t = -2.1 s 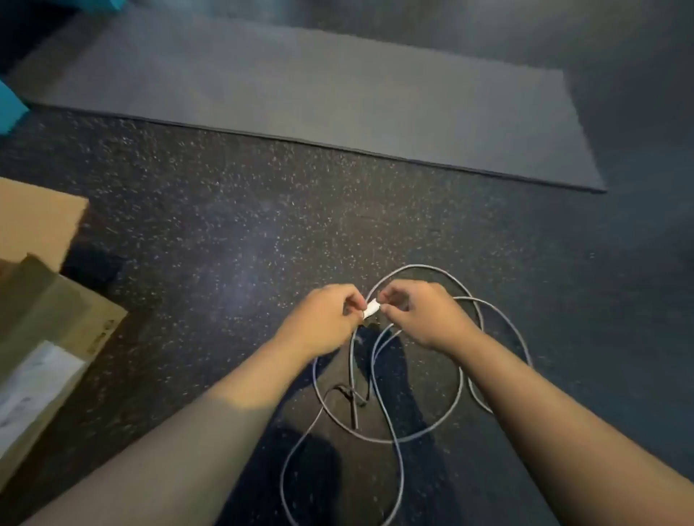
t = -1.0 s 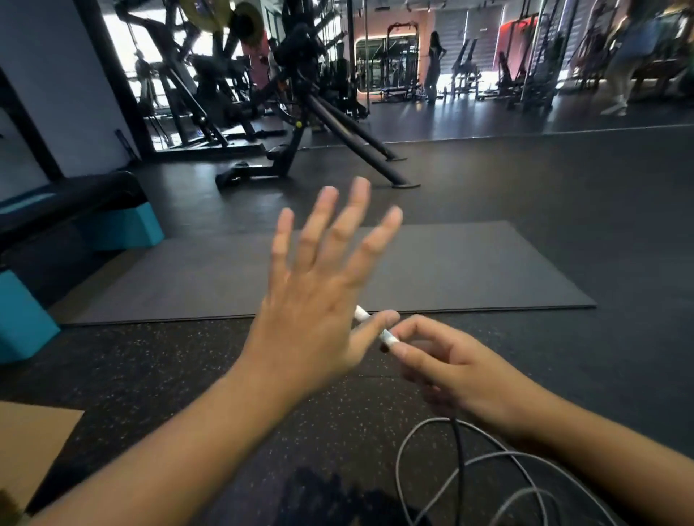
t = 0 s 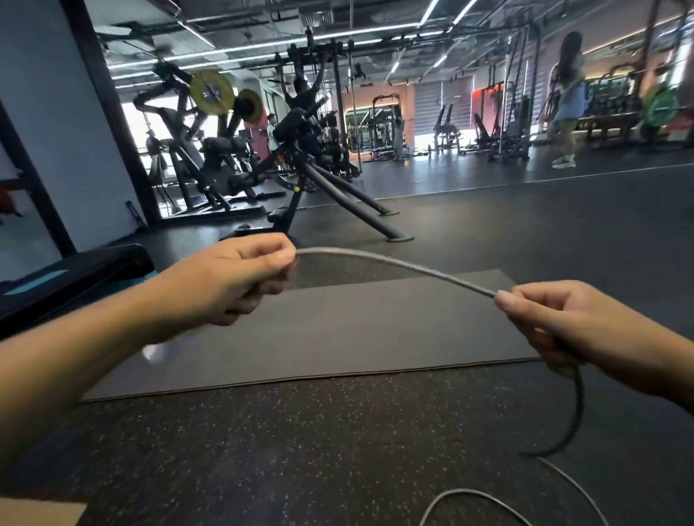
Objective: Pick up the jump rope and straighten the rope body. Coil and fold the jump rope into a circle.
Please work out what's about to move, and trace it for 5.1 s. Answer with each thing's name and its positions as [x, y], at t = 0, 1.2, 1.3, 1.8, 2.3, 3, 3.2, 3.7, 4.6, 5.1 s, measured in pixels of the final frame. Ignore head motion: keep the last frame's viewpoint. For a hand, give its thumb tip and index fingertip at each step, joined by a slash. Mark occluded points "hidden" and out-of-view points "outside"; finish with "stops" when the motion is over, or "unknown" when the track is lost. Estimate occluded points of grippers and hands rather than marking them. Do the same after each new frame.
gray jump rope with white handles: [434, 273] [385, 344] [393, 354] [328, 278] [362, 220] [360, 226] [348, 226] [334, 215] [386, 294] [333, 293]
left hand: [295, 240]/[287, 268] [439, 270]/[399, 292] [437, 266]/[404, 291] [264, 148]/[286, 195] [270, 231]/[312, 238] [268, 259]/[314, 261] [279, 268]/[315, 273] [286, 265]/[311, 274] [446, 190]/[377, 251] [352, 52]/[313, 120]
right hand: [487, 299]/[531, 335] [405, 300]/[427, 263] [406, 297]/[423, 256] [478, 303]/[529, 334] [425, 253]/[393, 265] [411, 241]/[400, 262] [409, 224]/[397, 247] [403, 207]/[394, 231] [387, 230]/[389, 234] [449, 288]/[435, 304]

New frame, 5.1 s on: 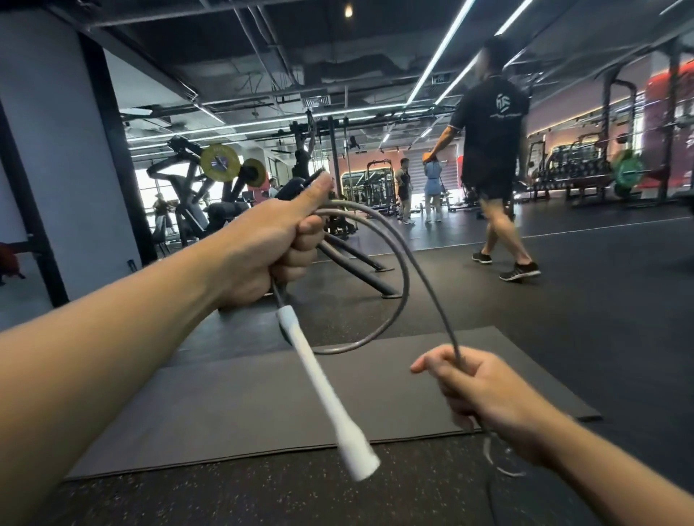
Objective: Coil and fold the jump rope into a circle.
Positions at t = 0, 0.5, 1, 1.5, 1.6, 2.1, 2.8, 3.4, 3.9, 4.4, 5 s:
gray jump rope with white handles: [320, 374] [372, 347] [378, 309] [349, 301] [352, 314] [389, 368] [344, 275] [339, 236] [350, 248] [391, 302] [383, 305]
left hand: [334, 178]/[303, 230] [309, 177]/[315, 219] [250, 222]/[273, 253] [285, 319]/[285, 332] [295, 343]/[246, 330] [365, 332]/[375, 315] [284, 185]/[262, 233] [289, 195]/[329, 204] [334, 231]/[275, 233] [397, 253]/[360, 283] [330, 249]/[351, 265]
right hand: [427, 364]/[416, 379] [317, 423]/[333, 363] [358, 310]/[332, 303] [358, 263]/[339, 296] [346, 266]/[339, 302] [345, 310]/[364, 331] [402, 251]/[426, 287] [338, 243]/[338, 238] [358, 216]/[356, 244] [356, 285]/[381, 292] [360, 265]/[390, 269]

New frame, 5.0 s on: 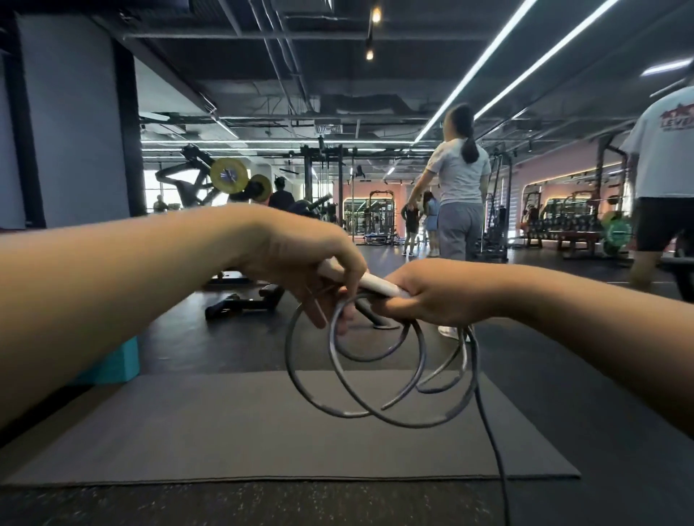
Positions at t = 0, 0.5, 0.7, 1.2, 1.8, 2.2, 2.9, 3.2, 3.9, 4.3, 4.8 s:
gray jump rope with white handles: [390, 349] [393, 339] [363, 327] [344, 264] [344, 215] [347, 231] [376, 316] [384, 333] [396, 363] [380, 382] [374, 348]
left hand: [350, 293]/[363, 306] [389, 273]/[350, 304] [347, 282]/[305, 307] [294, 210]/[298, 243] [325, 219]/[366, 223] [356, 238]/[381, 243] [362, 270]/[379, 241] [376, 273]/[378, 260] [354, 289]/[361, 295] [407, 318]/[360, 336] [384, 307]/[347, 325]
right hand: [372, 308]/[400, 316] [392, 273]/[420, 287] [431, 260]/[466, 280] [422, 272]/[440, 304] [341, 238]/[355, 243] [368, 230]/[358, 260] [356, 282]/[360, 261] [350, 301]/[369, 296] [359, 319]/[380, 336] [363, 350]/[379, 339] [437, 265]/[389, 312]

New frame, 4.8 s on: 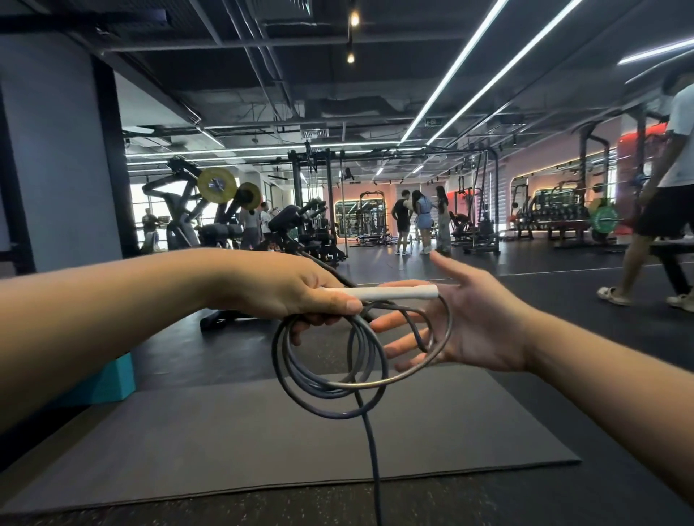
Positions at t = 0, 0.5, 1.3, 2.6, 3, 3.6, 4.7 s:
gray jump rope with white handles: [358, 347] [341, 348] [344, 340] [289, 270] [313, 231] [324, 255] [316, 252]
left hand: [365, 305]/[330, 325] [341, 309]/[320, 326] [349, 297]/[324, 318] [258, 247]/[251, 271] [306, 236]/[331, 259] [340, 271]/[379, 278] [322, 251]/[353, 270]
right hand: [418, 261]/[374, 310] [403, 301]/[388, 314] [347, 310]/[332, 311] [390, 287]/[378, 303] [313, 285]/[318, 283] [344, 274]/[343, 282] [335, 267]/[329, 275]

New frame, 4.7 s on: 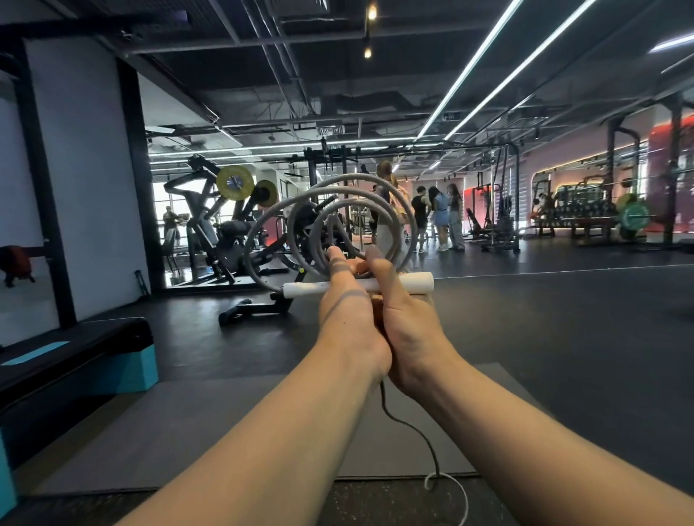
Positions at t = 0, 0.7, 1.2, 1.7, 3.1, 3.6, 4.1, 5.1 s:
gray jump rope with white handles: [342, 244] [410, 367] [414, 372] [417, 364] [402, 393] [331, 373] [350, 277] [380, 282]
left hand: [347, 244]/[380, 262] [381, 327]/[419, 256] [390, 338]/[397, 321] [391, 328]/[402, 324] [394, 362]/[388, 370] [329, 373]/[307, 356] [315, 260]/[322, 270] [358, 309]/[352, 331]
right hand: [360, 260]/[354, 267] [372, 334]/[395, 325] [387, 348]/[390, 331] [376, 350]/[382, 330] [381, 377]/[372, 314] [424, 325]/[465, 321] [416, 260]/[403, 279] [389, 289]/[388, 298]

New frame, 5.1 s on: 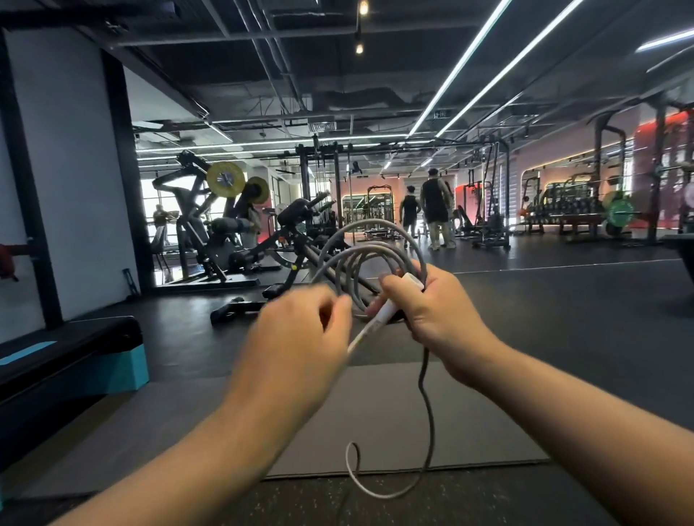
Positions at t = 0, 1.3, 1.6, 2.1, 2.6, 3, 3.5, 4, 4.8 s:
gray jump rope with white handles: [374, 277] [421, 410] [419, 428] [414, 427] [389, 405] [399, 399] [389, 401] [303, 354] [348, 232]
left hand: [353, 303]/[347, 326] [388, 333]/[389, 268] [383, 357]/[400, 335] [383, 362]/[388, 345] [347, 348]/[346, 327] [374, 352]/[374, 292] [370, 362]/[357, 363] [299, 333]/[290, 342] [328, 232]/[337, 248]
right hand: [383, 283]/[382, 292] [372, 261]/[354, 335] [371, 281]/[384, 346] [377, 297]/[371, 353] [378, 371]/[376, 348] [376, 356]/[378, 347] [385, 356]/[380, 341] [426, 305]/[481, 324] [388, 248]/[371, 261]

